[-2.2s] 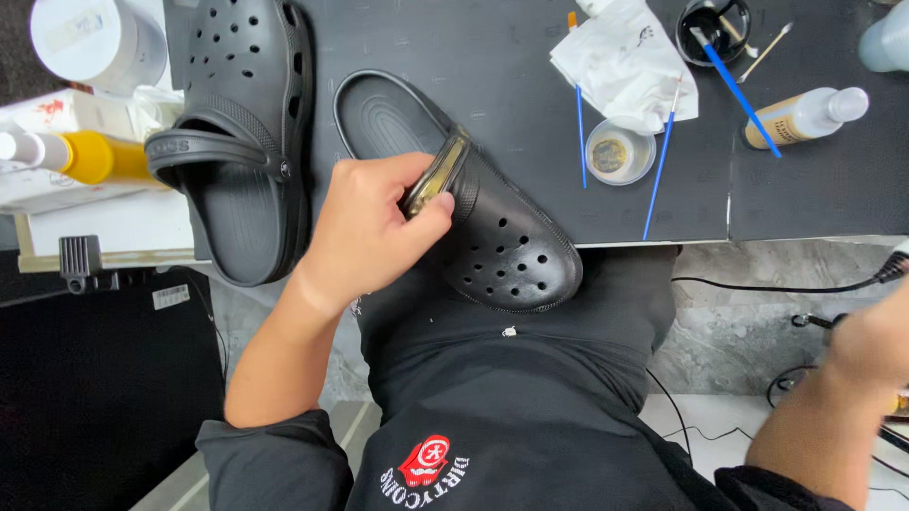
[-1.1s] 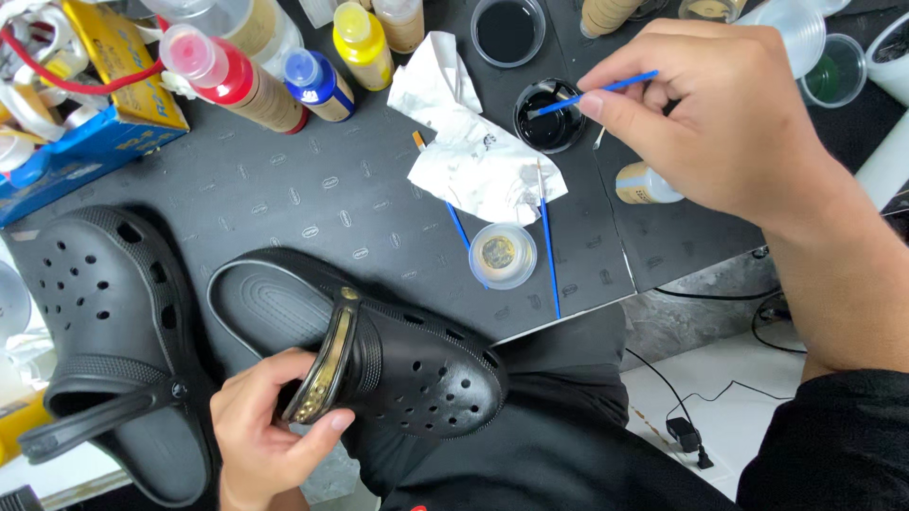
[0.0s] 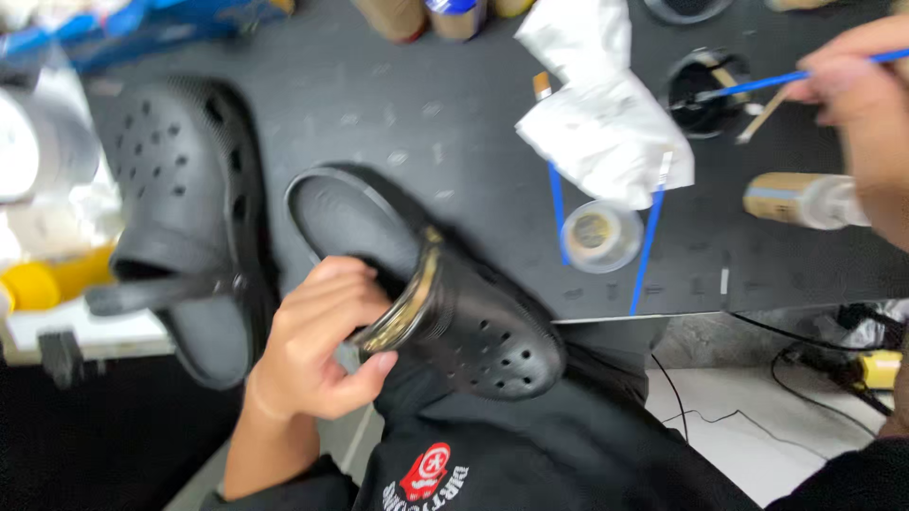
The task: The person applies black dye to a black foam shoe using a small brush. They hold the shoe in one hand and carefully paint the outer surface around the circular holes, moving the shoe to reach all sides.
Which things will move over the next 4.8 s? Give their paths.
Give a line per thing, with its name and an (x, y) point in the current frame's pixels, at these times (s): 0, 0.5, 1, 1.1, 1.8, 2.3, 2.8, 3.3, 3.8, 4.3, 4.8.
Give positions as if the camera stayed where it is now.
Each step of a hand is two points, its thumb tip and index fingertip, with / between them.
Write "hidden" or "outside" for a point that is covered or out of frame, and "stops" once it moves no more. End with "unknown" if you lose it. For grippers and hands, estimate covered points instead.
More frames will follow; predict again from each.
black foam clog with gold strap: (429, 291) (418, 318) (435, 323) (435, 324) (426, 363) (426, 336) (428, 335) (474, 400) (452, 410) (457, 411) (537, 497)
blue flat paintbrush with black bristles: (802, 77) hidden hidden hidden (741, 343) (725, 338) (732, 345) (693, 335) (656, 261) (658, 258) (688, 225)
left hand: (394, 356)/(386, 323) (374, 384)/(382, 334) (409, 360)/(393, 343) (415, 353)/(394, 340) (418, 369)/(381, 367) (412, 372)/(377, 374) (429, 379)/(410, 366) (443, 460)/(429, 446) (453, 490)/(429, 439) (341, 472)/(317, 426) (418, 508)/(503, 408)

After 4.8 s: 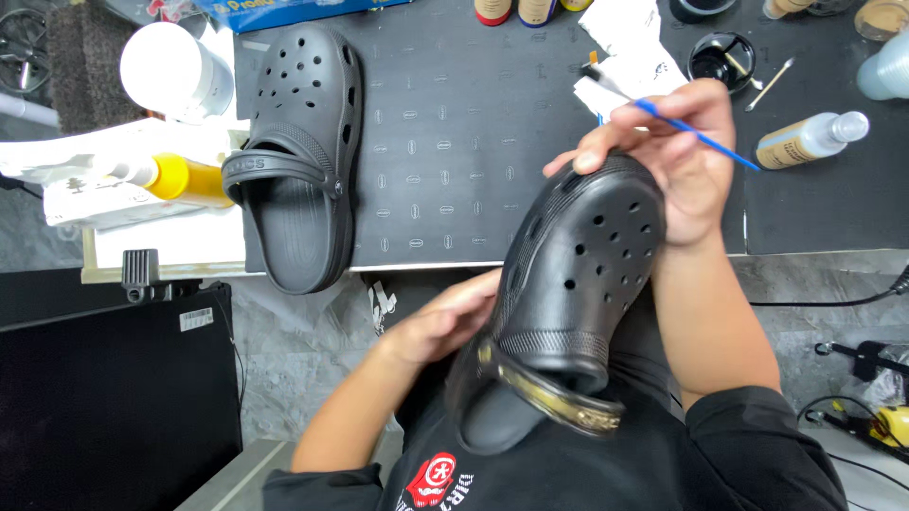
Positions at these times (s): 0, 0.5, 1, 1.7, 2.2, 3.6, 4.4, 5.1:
black foam clog with gold strap: (561, 305) (533, 308) (522, 321) (549, 326) (542, 354) (545, 342) stops
blue flat paintbrush with black bristles: (673, 122) (718, 282) (661, 259) (703, 303) (627, 378) (614, 392) (618, 381) (609, 392)
left hand: (461, 322)/(533, 275) (465, 290)/(550, 271) (473, 274)/(545, 256) (494, 247)/(560, 203) (482, 289)/(551, 236) (493, 294)/(556, 234) (496, 301)/(553, 236) (500, 303)/(553, 239)
right hand: (686, 146)/(659, 121) (692, 263)/(687, 229) (632, 241)/(646, 237) (664, 295)/(663, 281) (583, 362)/(602, 345) (564, 373)/(583, 349) (569, 364)/(594, 349) (557, 369)/(583, 357)

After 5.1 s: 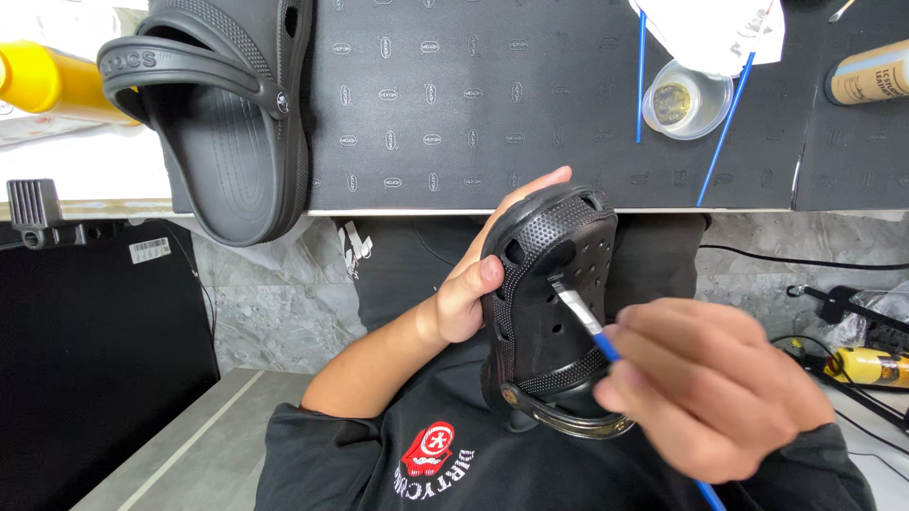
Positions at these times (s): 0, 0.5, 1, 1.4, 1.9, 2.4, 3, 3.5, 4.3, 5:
blue flat paintbrush with black bristles: (642, 397) (653, 385) (647, 388) (643, 395) (615, 407) (609, 422) (654, 434) (645, 413) (610, 421) (600, 410)
left hand: (493, 265)/(562, 177) (502, 274)/(569, 185) (508, 277)/(572, 184) (507, 272)/(570, 183) (509, 267)/(567, 184) (504, 264)/(564, 180) (502, 259)/(564, 178) (504, 265)/(562, 182) stops
right hand: (567, 357)/(610, 350) (584, 371)/(636, 360) (587, 368)/(634, 359) (569, 372)/(618, 369) (561, 378)/(605, 377) (567, 399)/(603, 385) (579, 406)/(605, 380) (582, 391)/(605, 365) (560, 394)/(598, 381) (561, 387)/(596, 380)

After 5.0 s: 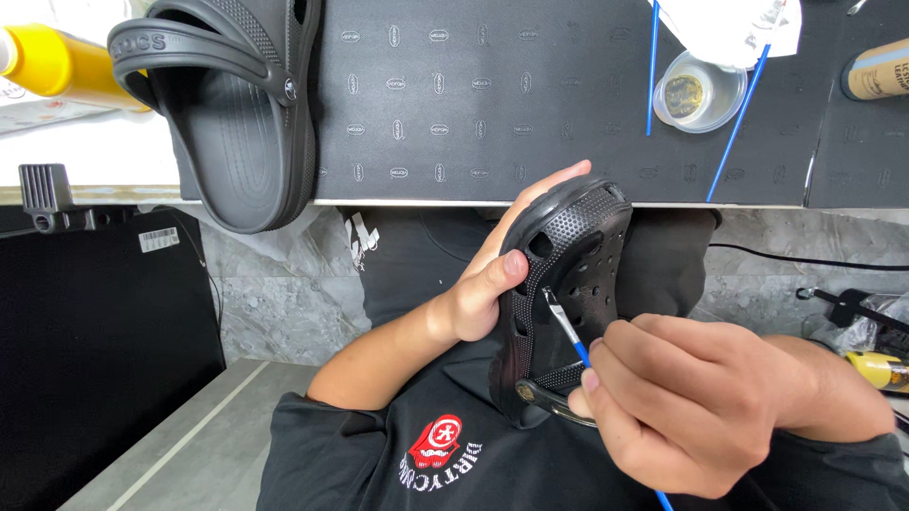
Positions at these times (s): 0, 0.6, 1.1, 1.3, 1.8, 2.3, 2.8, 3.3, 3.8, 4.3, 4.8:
black foam clog with gold strap: (561, 304) (560, 304) (561, 303) (561, 305) (568, 310) (572, 310) (572, 316) (576, 328) stops
blue flat paintbrush with black bristles: (611, 409) (610, 421) (630, 437) (663, 421) (746, 387) (701, 385) (719, 401) (731, 419) (738, 413) (732, 414) (740, 405)
left hand: (519, 260)/(579, 176) (518, 259)/(578, 176) (517, 257)/(576, 175) (518, 258)/(577, 176) (512, 258)/(577, 174) (506, 253)/(582, 168) (503, 251)/(587, 173) (505, 279)/(591, 191) (507, 309)/(589, 206) stops
right hand: (571, 384)/(607, 378) (571, 394)/(604, 389) (584, 421)/(613, 405) (608, 407)/(621, 376) (626, 357)/(657, 323) (619, 345)/(666, 330) (627, 371)/(673, 347) (686, 434)/(718, 387) (708, 435)/(713, 380) (700, 432)/(718, 385) (702, 418)/(724, 379)

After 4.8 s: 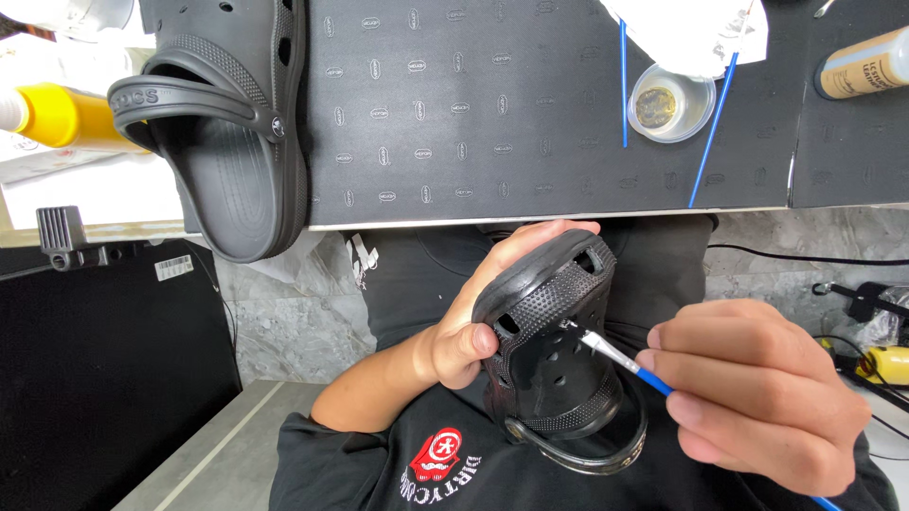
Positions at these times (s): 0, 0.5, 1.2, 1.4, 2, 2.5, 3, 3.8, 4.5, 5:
black foam clog with gold strap: (550, 351) (555, 348) (556, 352) (558, 351) (562, 353) (566, 355) (562, 348) (548, 323) (545, 325) (549, 347)
blue flat paintbrush with black bristles: (704, 419) (706, 426) (716, 426) (735, 427) (744, 427) (758, 426) (778, 407) (711, 402) (658, 402) (683, 407)
right hand: (668, 433)/(689, 392) (665, 441)/(691, 400) (664, 420)/(691, 389) (689, 440)/(710, 397) (702, 435)/(713, 387) (695, 422)/(709, 369) (660, 382)/(689, 339) (606, 344)/(635, 327) (580, 378)/(608, 349) (617, 400)/(651, 365)

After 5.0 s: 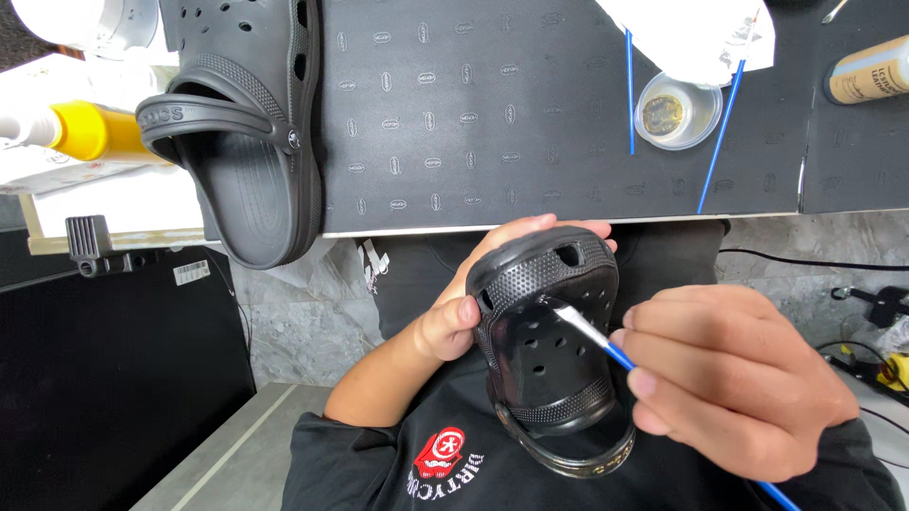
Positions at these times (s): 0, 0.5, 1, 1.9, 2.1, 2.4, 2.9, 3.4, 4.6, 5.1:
blue flat paintbrush with black bristles: (676, 407) (702, 411) (731, 418) (758, 422) (748, 422) (743, 417) (678, 421) (678, 420) (625, 450) (689, 398)
left hand: (465, 302)/(547, 221) (464, 313)/(547, 234) (462, 313)/(549, 228) (465, 298)/(554, 224) (466, 304)/(558, 227) (468, 303)/(555, 221) (472, 311)/(552, 222) (476, 310)/(552, 223) (478, 303)/(552, 211) (464, 269)/(546, 195)
right hand: (612, 401)/(644, 367) (644, 415)/(673, 378) (662, 406)/(687, 362) (645, 389)/(676, 351) (639, 384)/(670, 345) (652, 392)/(689, 353) (608, 417)/(647, 377) (620, 416)/(663, 382) (565, 435)/(613, 420) (607, 356)/(633, 334)

